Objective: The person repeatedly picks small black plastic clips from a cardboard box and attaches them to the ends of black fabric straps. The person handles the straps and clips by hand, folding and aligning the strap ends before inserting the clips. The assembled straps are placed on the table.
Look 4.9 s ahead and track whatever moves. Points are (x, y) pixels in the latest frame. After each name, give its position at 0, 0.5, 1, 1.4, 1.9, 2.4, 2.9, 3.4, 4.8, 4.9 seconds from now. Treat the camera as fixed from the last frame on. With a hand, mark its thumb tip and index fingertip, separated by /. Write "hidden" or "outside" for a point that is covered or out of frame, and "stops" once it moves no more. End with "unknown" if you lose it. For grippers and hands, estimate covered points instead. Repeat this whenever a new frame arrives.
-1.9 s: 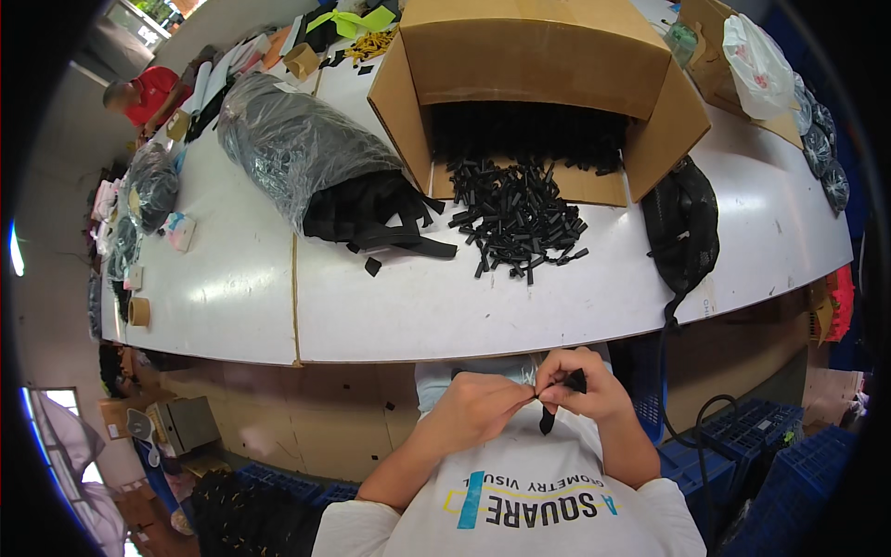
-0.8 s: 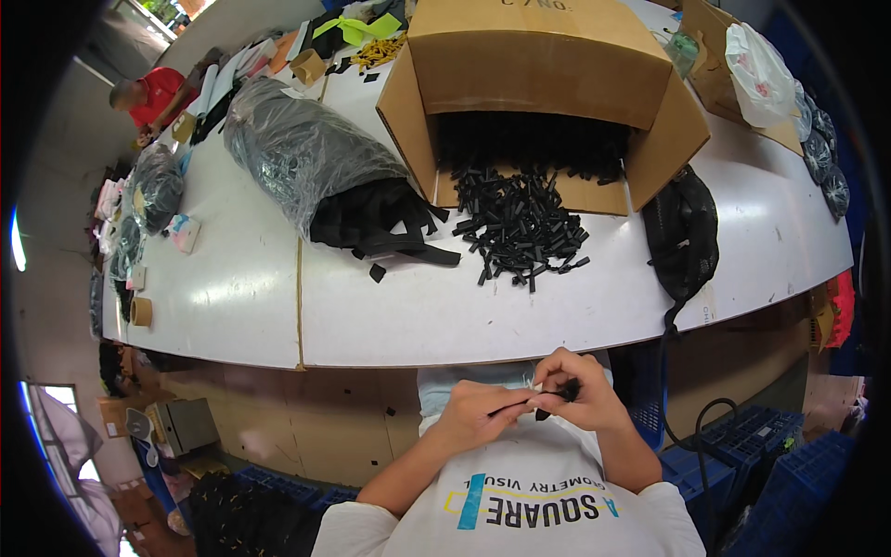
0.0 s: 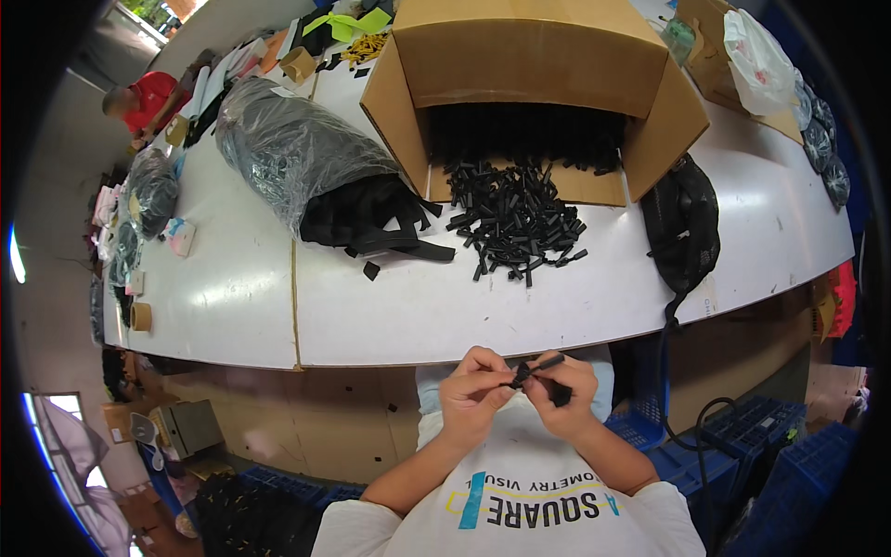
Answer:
black fabric strap with plastic clip: (536, 379) (531, 400) (532, 409) (538, 411) (540, 409) (537, 412) (540, 410) stops
left hand: (512, 390)/(512, 376) (514, 405)/(511, 395) (515, 405)/(521, 395) (519, 413)/(528, 404) (522, 412)/(530, 403) (523, 419)/(525, 406) (527, 414)/(525, 405) (522, 416)/(526, 404) (529, 418)/(528, 408) (530, 418)/(527, 410)
right hand: (523, 383)/(523, 372) (526, 414)/(527, 399) (528, 415)/(530, 405) (521, 426)/(540, 406) (529, 416)/(536, 405) (522, 422)/(532, 404) (527, 420)/(535, 407) stops

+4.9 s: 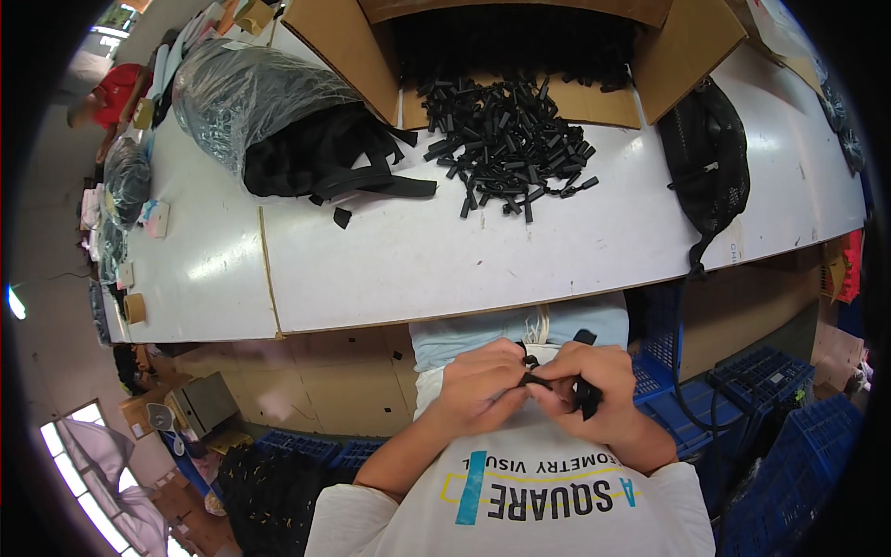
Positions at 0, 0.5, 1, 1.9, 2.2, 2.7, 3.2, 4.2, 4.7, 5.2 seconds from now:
black fabric strap with plastic clip: (554, 382) (555, 378) (577, 379) (641, 346) hidden hidden hidden hidden hidden hidden
bundle of black fabric straps: hidden hidden hidden hidden hidden hidden hidden (348, 168) (353, 164) (348, 138)
left hand: (535, 388)/(531, 379) (533, 390)/(533, 381) (548, 390)/(549, 372) (490, 331)/(491, 309) (427, 294)/(419, 276) (326, 202)/(312, 128) (331, 154)/(298, 91) (317, 143)/(319, 112) (330, 147)/(337, 116) (330, 136)/(319, 105)
right hand: (535, 389)/(542, 374) (539, 386)/(549, 374) (570, 383)/(580, 370) (680, 333)/(672, 335) (654, 356)/(669, 355) (653, 328)/(653, 324) (636, 325)/(637, 319) (638, 332)/(638, 325) (630, 335)/(630, 327) (628, 332)/(628, 325)

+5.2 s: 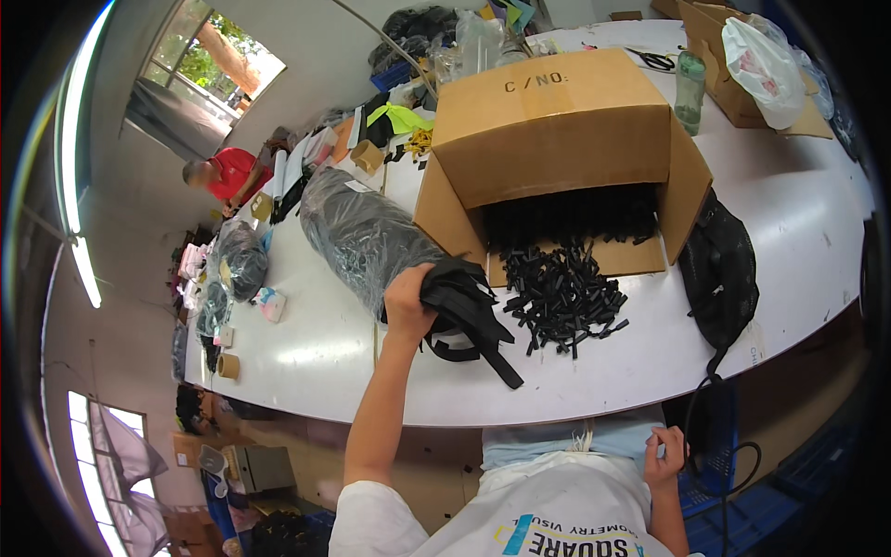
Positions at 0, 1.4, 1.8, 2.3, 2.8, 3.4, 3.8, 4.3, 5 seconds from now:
bundle of black fabric straps: (451, 292) (512, 304) (508, 315) (496, 290) (566, 278) (508, 348) (516, 374) (529, 392) (604, 362)
left hand: (438, 288)/(432, 267) (497, 317)/(499, 293) (489, 322)/(494, 298) (447, 305)/(443, 281) (441, 312)/(418, 282) (505, 352)/(518, 291) (495, 342)/(495, 310) (456, 328)/(466, 320) (495, 334)/(510, 331)
right hand: (656, 438)/(655, 433) (548, 315)/(546, 298) (513, 339)/(496, 288) (540, 311)/(533, 278) (581, 306)/(582, 277) (537, 383)/(538, 350) (544, 410)/(548, 384) (575, 436)/(577, 409) (596, 398)/(596, 380)

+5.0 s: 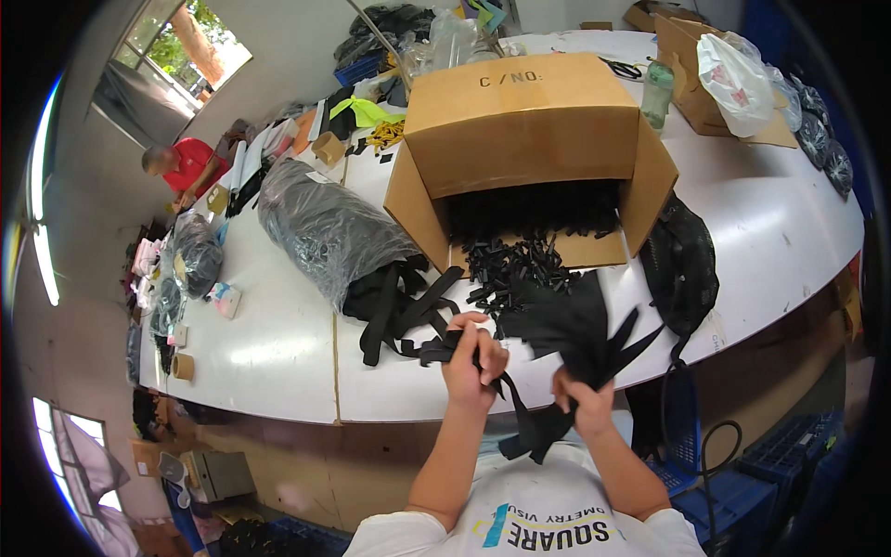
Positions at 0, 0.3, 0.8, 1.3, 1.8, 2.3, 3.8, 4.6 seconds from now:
bundle of black fabric straps: (574, 348) (527, 367) (584, 345) (539, 365) (526, 367) (523, 377) (570, 353) (518, 380)
left hand: (464, 323)/(479, 319) (481, 332)/(487, 315) (491, 350)/(501, 330) (525, 380)/(539, 389) (523, 383)/(542, 368) (495, 375)/(508, 359) (448, 364)/(465, 383) (493, 367)/(510, 328)
right hand: (566, 384)/(565, 367) (520, 402)/(529, 369) (566, 373)/(583, 349) (539, 394)/(547, 363) (533, 397)/(534, 371) (519, 417)/(526, 378) (555, 387)/(564, 369) (531, 423)/(529, 389)

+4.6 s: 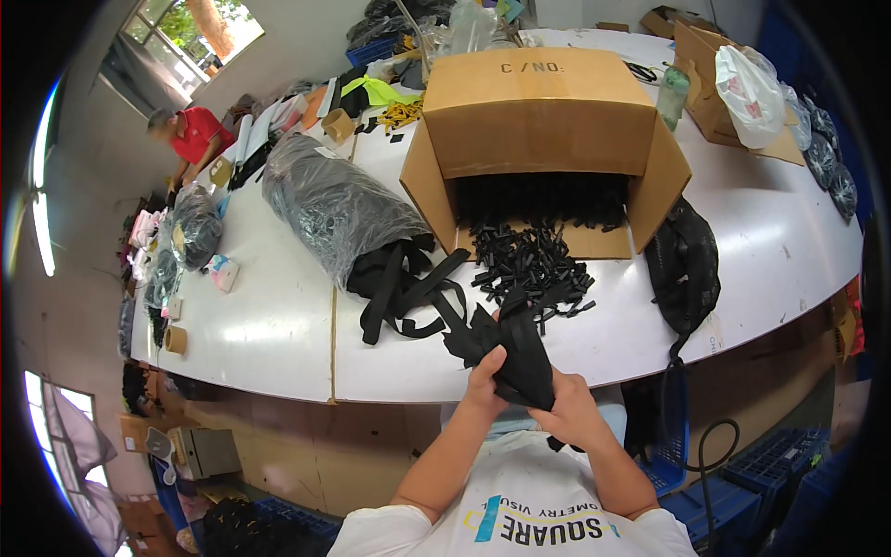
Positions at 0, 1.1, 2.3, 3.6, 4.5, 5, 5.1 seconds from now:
bundle of black fabric straps: (521, 365) (507, 370) (473, 387) (462, 361) (481, 377) (503, 376) (506, 374)
left hand: (499, 350)/(515, 313) (524, 375)/(528, 348) (457, 353)/(453, 327) (454, 357)/(468, 352) (501, 389)/(507, 390) (524, 393)/(506, 343) (528, 392)/(508, 340)
right hand: (531, 409)/(531, 375) (524, 424)/(523, 404) (534, 449)/(521, 428) (508, 377)/(506, 353) (494, 430)/(498, 391) (506, 424)/(519, 386) (505, 421)/(519, 380)

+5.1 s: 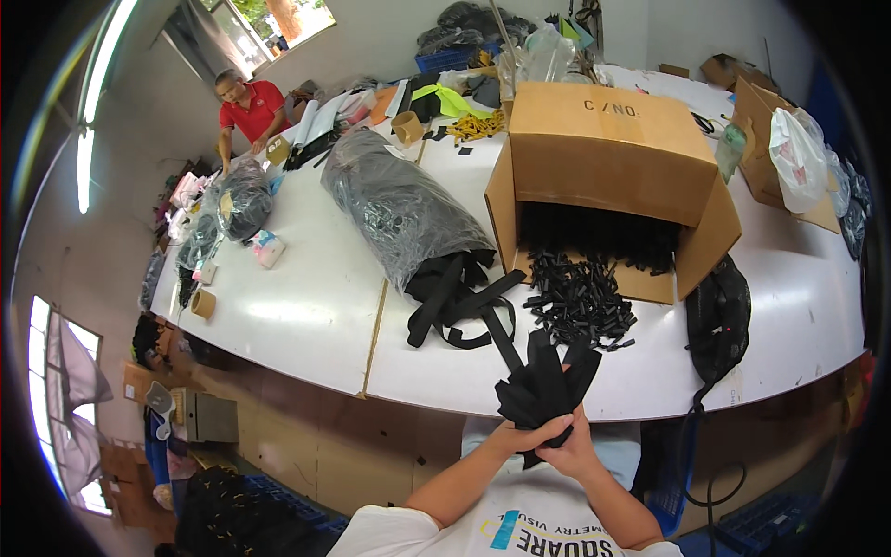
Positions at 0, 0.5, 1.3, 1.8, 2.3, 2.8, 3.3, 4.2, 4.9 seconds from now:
bundle of black fabric straps: (544, 395) (541, 385) (558, 384) (562, 383) (566, 377) (576, 381) (572, 382) (561, 382) (560, 384)
left hand: (562, 416)/(553, 364) (519, 365)/(482, 336) (526, 377)/(521, 357) (532, 377)/(528, 359) (530, 369)/(518, 345) (528, 372)/(512, 340) (540, 374)/(531, 349) stops
right hand: (535, 440)/(555, 403) (573, 398)/(573, 385) (584, 403)/(585, 361) (579, 411)/(592, 371) (586, 403)/(604, 363) (636, 377)/(653, 353) (612, 379)/(629, 353) (557, 382)/(557, 364) (561, 368)/(561, 365)

